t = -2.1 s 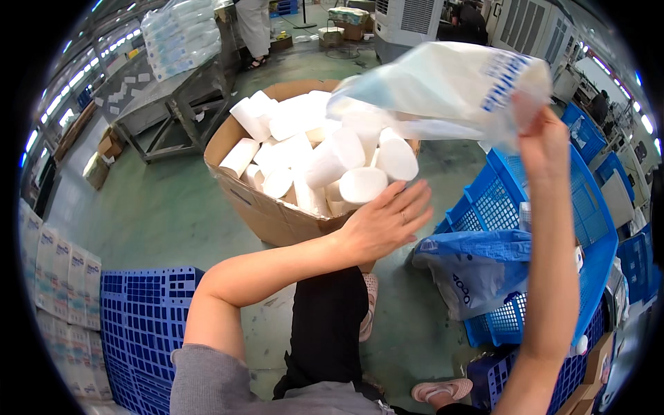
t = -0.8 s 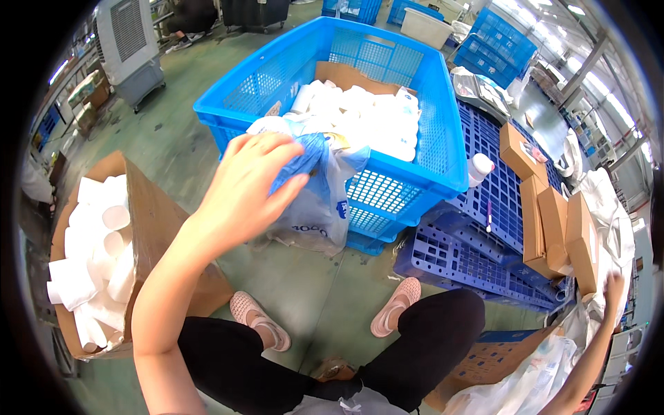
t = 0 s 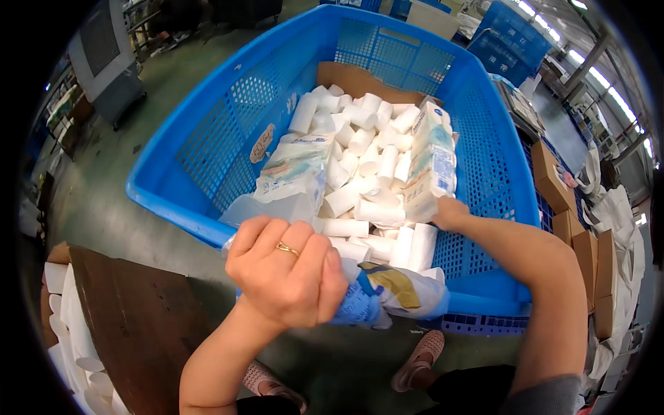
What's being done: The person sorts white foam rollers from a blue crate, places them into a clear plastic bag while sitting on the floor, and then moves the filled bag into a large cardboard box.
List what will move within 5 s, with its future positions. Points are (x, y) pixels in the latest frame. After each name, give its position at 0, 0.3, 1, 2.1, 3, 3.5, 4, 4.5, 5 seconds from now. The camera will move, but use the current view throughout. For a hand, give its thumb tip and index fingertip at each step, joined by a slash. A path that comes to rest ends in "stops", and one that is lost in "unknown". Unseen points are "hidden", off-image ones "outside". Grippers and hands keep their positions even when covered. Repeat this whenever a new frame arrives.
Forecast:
plastic pack of white paper rolls: (431, 161) (426, 167) hidden (327, 377) (320, 359) (320, 362) (325, 371) (328, 368) (322, 374)
purple utility knife: (552, 311) (552, 311) (552, 311) (528, 263) (427, 383) (355, 340) (362, 359) (347, 389) (317, 374)
left hand: (327, 252)/(314, 255) (333, 246)/(318, 251) (354, 310)/(356, 266) (340, 391)/(357, 374) (317, 371)/(318, 374) (319, 368)/(329, 369) (325, 366)/(337, 363) (314, 363)/(318, 358) (325, 364)/(309, 360)
right hand: (438, 215)/(440, 211) (446, 189)/(444, 190) outside/(527, 414) (514, 259)/(520, 259) (439, 364)/(439, 364) (360, 334)/(361, 327) (371, 351)/(374, 354) (358, 380)/(358, 381) (330, 361)/(326, 347)

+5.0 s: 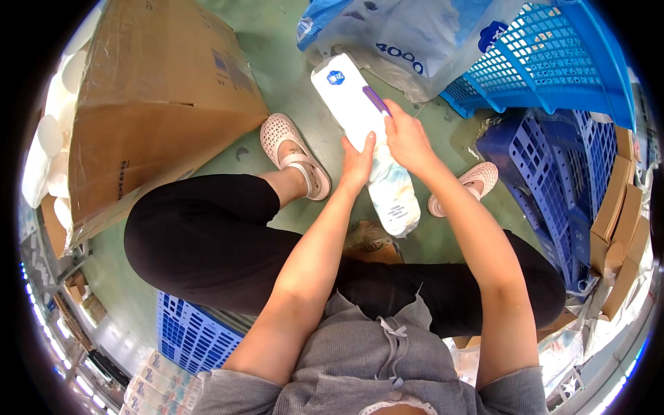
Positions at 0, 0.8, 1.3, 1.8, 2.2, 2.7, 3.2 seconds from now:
purple utility knife: (378, 103) (420, 239) (526, 170) (536, 144) (538, 155) stops
left hand: (372, 132)/(350, 134) (360, 132)/(347, 138) (371, 137)/(345, 129) (373, 150)/(347, 132) (387, 157)/(356, 138) (377, 157)/(355, 141) (377, 157)/(352, 141)
right hand: (387, 117)/(386, 102) (436, 263)/(430, 242) (533, 179)/(524, 186) (517, 153)/(529, 145) (390, 179)/(407, 144) (385, 174)/(406, 140) (389, 160)/(407, 136)

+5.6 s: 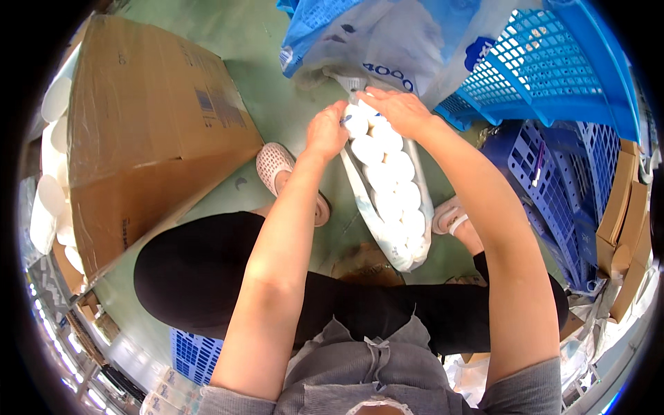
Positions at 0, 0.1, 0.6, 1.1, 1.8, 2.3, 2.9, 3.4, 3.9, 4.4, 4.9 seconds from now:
plastic pack of white paper rolls: (386, 182) (381, 176) (387, 171) (392, 188) (360, 160) (368, 140) (292, 184) hidden (43, 235) (36, 228) hidden
left hand: (337, 126)/(344, 105) (336, 119)/(344, 107) (345, 125)/(346, 128) (347, 151)/(348, 154) (300, 139)/(295, 133) (290, 132)/(287, 127) (139, 317)/(121, 329) unknown
right hand: (384, 110)/(366, 95) (377, 104)/(359, 95) (394, 132)/(391, 133) (415, 187)/(411, 185) (431, 201)/(422, 198) (445, 195)/(440, 186) (587, 211)/(579, 172) unknown

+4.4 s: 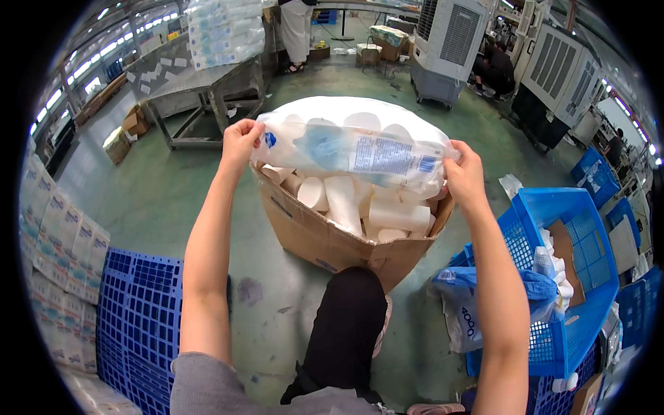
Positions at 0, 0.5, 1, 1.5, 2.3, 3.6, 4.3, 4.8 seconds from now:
plastic pack of white paper rolls: (353, 145) (352, 142) (363, 152) (393, 187) (375, 179) (600, 252) hidden hidden
left hand: (262, 129)/(261, 133) (269, 83)/(271, 90) (280, 88)/(278, 94) (339, 166)/(326, 151) (363, 186)/(338, 139) (403, 235)/(403, 195) (488, 303)/(509, 293) (577, 276)/(582, 272)
right hand: (446, 160)/(443, 147) (455, 156)/(448, 143) (459, 156)/(449, 141) (471, 169)/(465, 158) (413, 186)/(419, 182) (626, 270)/(619, 256) unknown

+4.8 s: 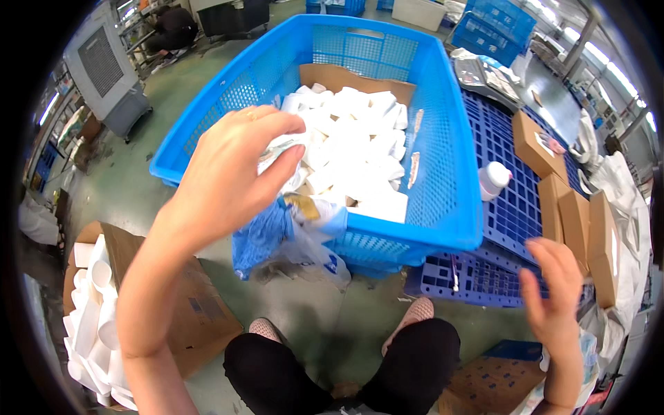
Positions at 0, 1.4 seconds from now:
crumpled printed plastic roll package: (280, 158) (475, 223)
left hand: (285, 155)/(288, 136) (481, 321)/(498, 311)
right hand: (526, 273)/(532, 246) (465, 265)/(477, 245)

